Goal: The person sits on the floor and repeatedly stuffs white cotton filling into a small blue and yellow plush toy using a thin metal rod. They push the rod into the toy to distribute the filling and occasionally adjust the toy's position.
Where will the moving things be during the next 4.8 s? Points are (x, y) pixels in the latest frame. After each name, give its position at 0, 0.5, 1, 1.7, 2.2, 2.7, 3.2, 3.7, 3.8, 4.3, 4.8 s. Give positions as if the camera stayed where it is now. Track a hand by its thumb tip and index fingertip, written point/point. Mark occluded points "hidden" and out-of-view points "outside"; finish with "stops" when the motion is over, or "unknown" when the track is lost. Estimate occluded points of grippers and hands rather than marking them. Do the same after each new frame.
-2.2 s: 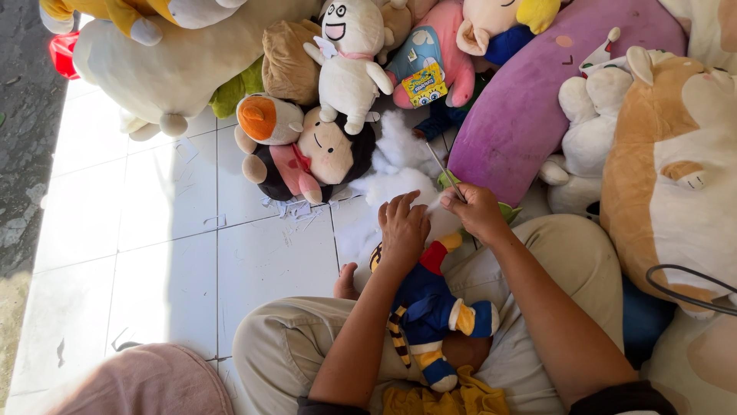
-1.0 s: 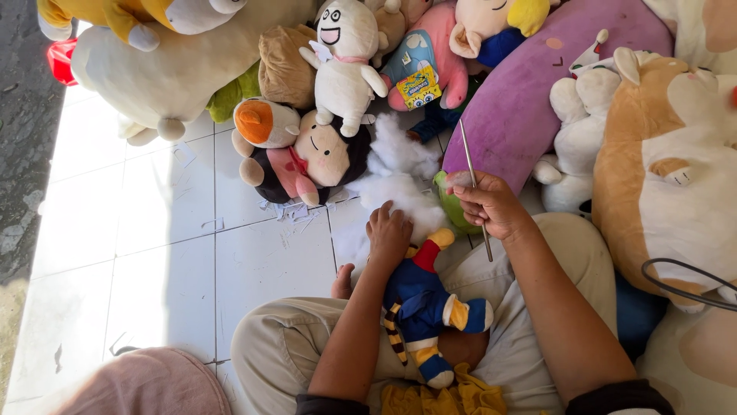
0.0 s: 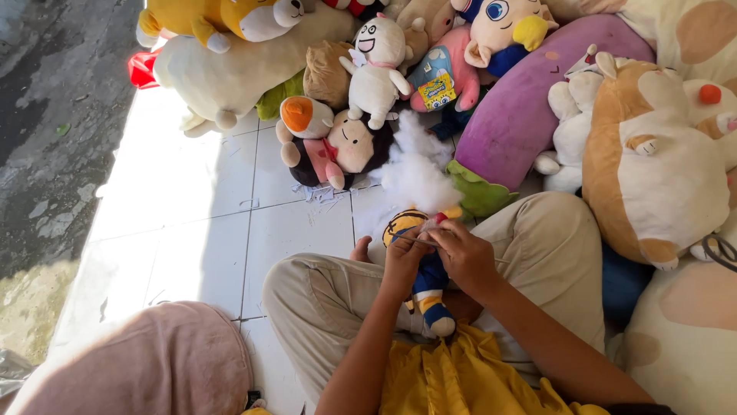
thin metal rod: (435, 244) (447, 225) (447, 241) (450, 231) (450, 236) (446, 234) (449, 234) (447, 255) (446, 255) (453, 228) (455, 240)
left hand: (429, 231)/(437, 225) (429, 244)/(420, 220) (434, 243)/(439, 247) (423, 239)/(429, 240) (423, 237)/(430, 239) (422, 241)/(430, 242) (432, 241)/(436, 244) (422, 240)/(430, 245) (422, 238)/(431, 244) (427, 243)/(432, 248) (430, 243)/(440, 249)

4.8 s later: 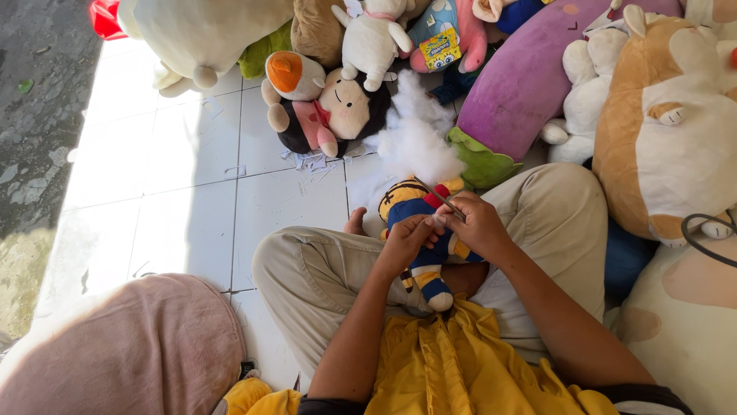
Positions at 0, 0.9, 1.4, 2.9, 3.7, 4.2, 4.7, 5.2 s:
small blue and yellow plush tiger: (428, 250) (427, 237) (425, 241) (431, 236) stops
thin metal rod: (458, 214) (455, 215) (453, 233) (484, 241) (478, 233) (486, 226) (483, 224) (470, 234)
left hand: (432, 217)/(442, 224) (419, 222)/(420, 222) (420, 215)/(424, 218) (425, 212)/(428, 213) (428, 214)/(431, 214) (428, 214)/(431, 214) (433, 220)/(435, 219) (434, 220)/(437, 219)
right hand: (439, 216)/(438, 213) (446, 215)/(446, 213) (436, 225)/(436, 230) (448, 223)/(446, 236) (448, 221)/(447, 217) (455, 219)/(450, 219) (447, 229)/(445, 234) (439, 231)/(442, 233)

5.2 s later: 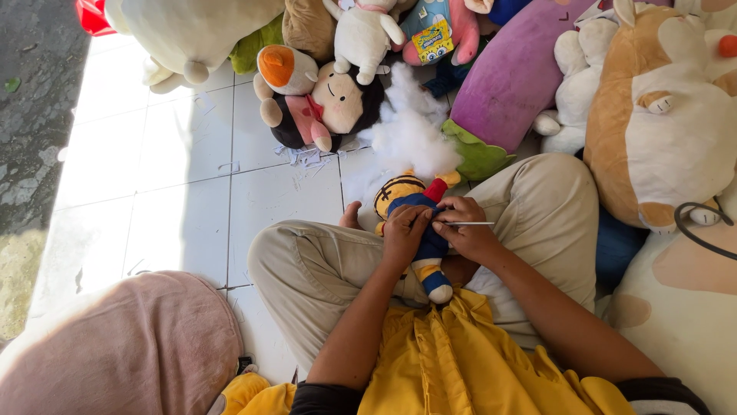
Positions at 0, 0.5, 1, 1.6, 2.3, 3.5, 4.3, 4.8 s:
small blue and yellow plush tiger: (428, 228) (424, 222) (432, 209) (430, 205) (431, 205) (424, 203) (424, 197) (419, 195)
thin metal rod: (463, 224) (474, 182) (484, 148) (485, 159) (479, 168) (471, 187) (474, 186) (477, 180)
left hand: (427, 210)/(430, 210) (404, 203)/(389, 214) (420, 196)/(410, 191) (424, 207)/(400, 186) (430, 220)/(399, 188) (416, 215)/(390, 184) (420, 217)/(389, 179) (411, 209)/(379, 178)
right hand: (433, 221)/(436, 224) (445, 187)/(449, 197) (460, 158)/(455, 173) (470, 161)/(462, 180) (461, 178)/(455, 194) (445, 204)/(441, 215) (450, 199)/(447, 209) (454, 185)/(445, 197)

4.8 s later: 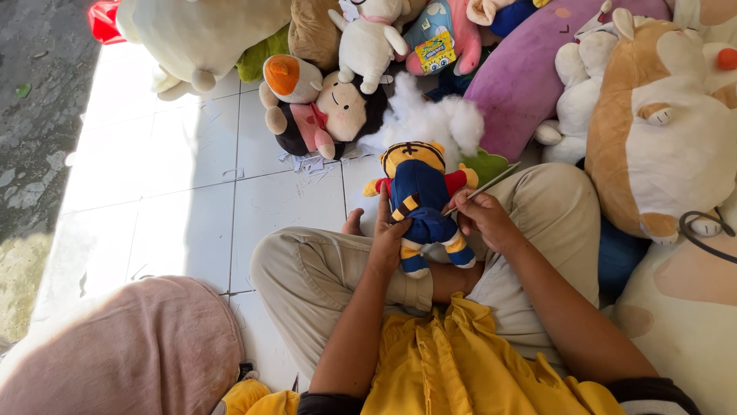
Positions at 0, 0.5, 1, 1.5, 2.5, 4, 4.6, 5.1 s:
thin metal rod: (480, 189) (500, 165) (445, 189) (486, 125) (491, 129) (511, 118) (504, 129) (455, 163)
small tuft of white cotton: hidden hidden hidden hidden hidden (487, 124) (479, 131) (436, 177)
left hand: (414, 216)/(383, 186) (404, 204)/(381, 192) (427, 220)/(387, 193) (414, 218)/(371, 199) (452, 137)/(455, 123) (445, 144)/(450, 140) (467, 140)/(458, 114) (436, 178)/(437, 177)
right hand: (457, 194)/(448, 205) (488, 159)/(487, 167) (431, 188)/(441, 193) (475, 144)/(474, 141) (471, 131)/(473, 129) (499, 123)/(494, 113) (481, 130)/(482, 124) (439, 171)/(441, 167)

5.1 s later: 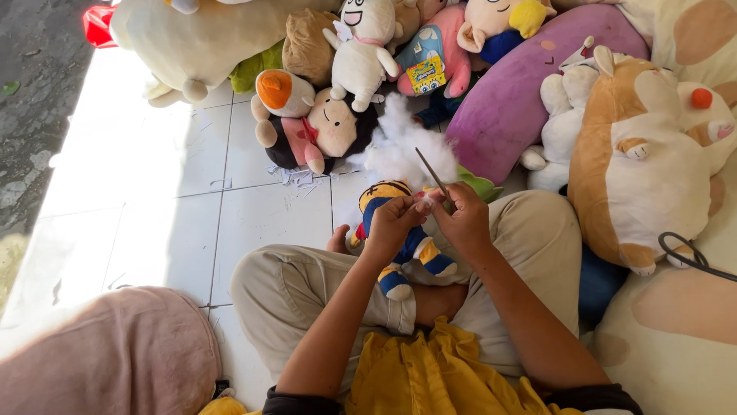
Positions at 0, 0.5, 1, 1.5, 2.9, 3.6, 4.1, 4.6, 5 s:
small blue and yellow plush tiger: (405, 240) (405, 240) (405, 240) (405, 240) (405, 240) (405, 240) (405, 240) (405, 240) (390, 233)
thin metal rod: (443, 190) (418, 237) (421, 233) (410, 238) (415, 235) (450, 199) (414, 235) (397, 241) (408, 230)
small tuft of white cotton: (425, 203) (405, 241) (407, 245) (400, 243) (404, 248) (400, 245) (401, 246) (396, 246) (408, 234)
left hand: (424, 204)/(426, 202) (404, 236)/(408, 234) (405, 243)/(411, 241) (401, 240)/(409, 244) (403, 246)/(407, 250) (397, 245)/(402, 249) (395, 246)/(401, 245) (394, 245)/(401, 249) (391, 249)/(398, 239)
right hand: (428, 197)/(430, 194) (410, 246)/(402, 233) (405, 245)/(403, 235) (407, 239)/(410, 239) (409, 244)/(404, 238) (443, 206)/(440, 204) (402, 251)/(398, 233) (395, 236)/(392, 236) (409, 232)/(409, 230)

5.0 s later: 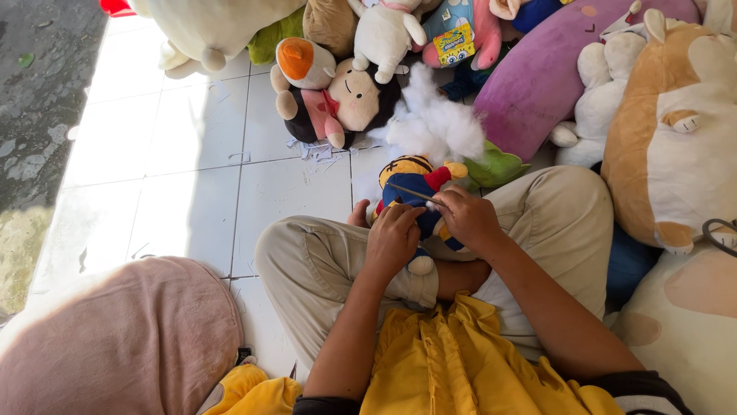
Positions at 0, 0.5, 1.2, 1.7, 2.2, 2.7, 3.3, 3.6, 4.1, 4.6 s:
small blue and yellow plush tiger: (415, 203) (420, 217) (423, 225) (424, 227) (429, 229) stops
thin metal rod: (433, 201) (443, 203) (449, 227) (447, 228) (448, 227) (446, 223) (451, 234) (455, 236) (456, 239) (453, 227)
left hand: (416, 219)/(423, 209) (404, 205)/(406, 203) (422, 207)/(422, 213) (423, 205)/(426, 214) (428, 211)/(428, 210) (424, 214)/(421, 217) (425, 218)/(424, 217) (428, 221)/(428, 218) (430, 222)/(430, 220) (424, 216)/(423, 214)
right hand: (434, 203)/(434, 201) (440, 206)/(442, 207) (435, 229)/(439, 228) (433, 227)/(437, 231) (440, 232)/(443, 234) (439, 220)/(448, 226) (442, 234)/(440, 236) (446, 235)/(450, 235) (447, 242)/(447, 244) (442, 227)/(440, 221)

